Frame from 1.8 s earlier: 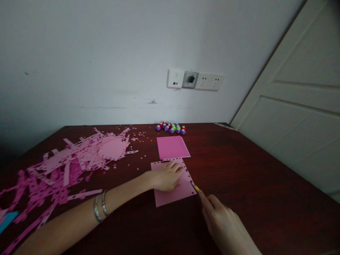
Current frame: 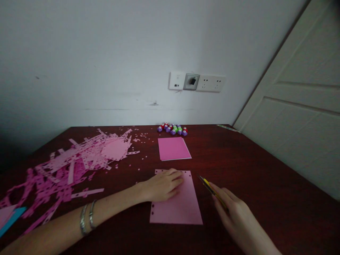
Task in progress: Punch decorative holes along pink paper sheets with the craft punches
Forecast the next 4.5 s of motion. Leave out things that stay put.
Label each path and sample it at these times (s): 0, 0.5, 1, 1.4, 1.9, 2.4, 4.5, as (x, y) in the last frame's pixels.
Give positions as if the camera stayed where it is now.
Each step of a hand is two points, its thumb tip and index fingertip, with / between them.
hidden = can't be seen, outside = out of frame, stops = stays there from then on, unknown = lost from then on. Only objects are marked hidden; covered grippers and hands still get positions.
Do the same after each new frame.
light pink paper sheet: (175, 198) (181, 197) (180, 196) (180, 196) (179, 197) (179, 197) (182, 198)
yellow utility knife: (212, 189) (202, 183) (200, 182) (198, 181) (197, 182) (200, 189) (246, 217)
left hand: (180, 192)/(186, 182) (185, 192)/(188, 173) (185, 190)/(188, 172) (185, 192)/(190, 171) (187, 192)/(189, 173) (187, 194)/(190, 174) (198, 177)/(197, 166)
right hand: (217, 196)/(206, 183) (208, 189)/(197, 177) (205, 191)/(196, 178) (204, 190)/(196, 179) (205, 191)/(195, 179) (209, 203)/(197, 189) (249, 218)/(249, 196)

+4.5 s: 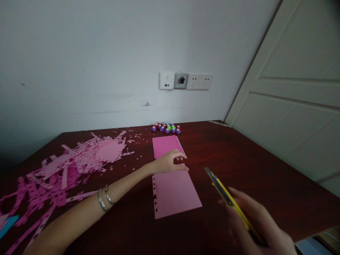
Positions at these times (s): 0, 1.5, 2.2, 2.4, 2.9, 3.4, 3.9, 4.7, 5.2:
light pink paper sheet: (175, 191) (175, 190) (174, 189) (173, 182) (165, 168) (168, 163) (167, 159) (178, 154) (173, 153)
yellow utility knife: (232, 203) (93, 159) stops
left hand: (188, 171)/(188, 161) (108, 145)/(102, 145) (172, 171)/(171, 168) (171, 164)/(167, 164) (176, 144)/(173, 148) (175, 144)/(171, 148) (174, 139)/(170, 143) (174, 139)/(169, 146) (167, 140)/(165, 144)
right hand: (230, 202)/(230, 182) (185, 170)/(182, 161) (185, 171)/(179, 165) (179, 161)/(184, 163) (171, 150)/(171, 154) (170, 148)/(168, 152) (171, 147)/(168, 147) (171, 148)/(170, 151) (172, 147)/(168, 144)

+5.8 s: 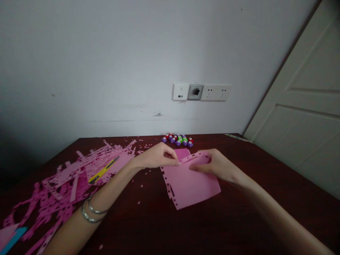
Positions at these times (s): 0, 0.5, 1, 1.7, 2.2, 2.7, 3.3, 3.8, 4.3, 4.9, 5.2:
light pink paper sheet: (191, 181) (194, 182) (196, 176) (193, 195) (191, 188) (188, 197) (188, 197) (189, 198) (190, 194) (190, 191) (192, 206)
left hand: (181, 165)/(178, 167) (182, 165)/(178, 166) (176, 160)/(174, 160) (188, 168)/(185, 170) (187, 165)/(181, 170) (188, 163)/(180, 170) (188, 162)/(179, 170) (188, 160)/(178, 169) (189, 165)/(180, 170) (190, 166)/(180, 172) (190, 167)/(180, 173)
right hand: (191, 167)/(188, 163) (193, 170)/(189, 167) (197, 162)/(194, 157) (186, 176)/(187, 179) (185, 170)/(186, 178) (185, 170)/(182, 175) (185, 171)/(181, 174) (185, 173)/(181, 174) (184, 174)/(183, 176) (185, 176)/(185, 179) (186, 176)/(184, 181)

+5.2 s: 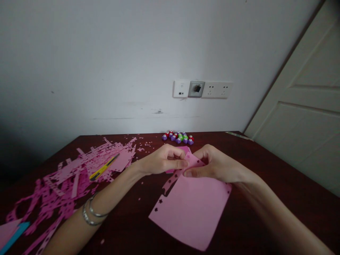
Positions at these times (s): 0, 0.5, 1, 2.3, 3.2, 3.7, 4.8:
light pink paper sheet: (193, 203) (189, 192) (191, 191) (193, 201) (201, 174) (182, 160) (179, 191)
left hand: (191, 165)/(180, 171) (190, 163)/(182, 168) (189, 164)/(180, 169) (191, 169)/(181, 174) (180, 151)/(180, 156) (175, 145)/(176, 147) (189, 170)/(181, 174)
right hand: (187, 174)/(185, 179) (186, 177)/(179, 172) (186, 174)/(184, 174) (188, 177)/(190, 179) (196, 153)/(193, 154) (203, 150)/(197, 143) (185, 162)/(192, 171)

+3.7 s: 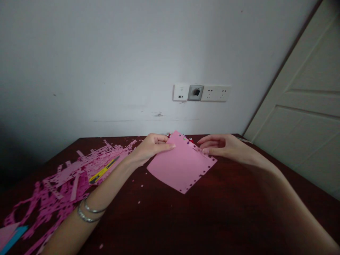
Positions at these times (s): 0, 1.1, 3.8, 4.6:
light pink paper sheet: (182, 162) (179, 193) (170, 138) (184, 168)
left hand: (175, 147)/(176, 149) (188, 171)/(181, 175) (160, 128)/(161, 129) (159, 133)/(159, 129)
right hand: (202, 151)/(197, 145) (185, 163)/(192, 173) (175, 142)/(169, 143) (196, 165)/(190, 162)

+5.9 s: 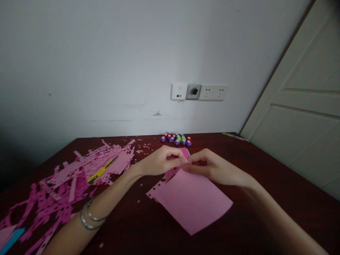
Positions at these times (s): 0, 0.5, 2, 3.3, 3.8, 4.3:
light pink paper sheet: (193, 198) (195, 204) (186, 178) (197, 214) (189, 175) (190, 176)
punched pink paper strip: (160, 186) (160, 187) (158, 171) (171, 180) (132, 145) hidden
left hand: (188, 162)/(185, 170) (188, 160)/(183, 169) (176, 164)/(174, 166) (190, 173)/(184, 178) (141, 141)/(138, 145) unknown
right hand: (185, 168)/(185, 179) (186, 171)/(187, 180) (198, 164)/(194, 163) (187, 190)/(186, 191) (190, 159)/(191, 166) (188, 155)/(188, 161)

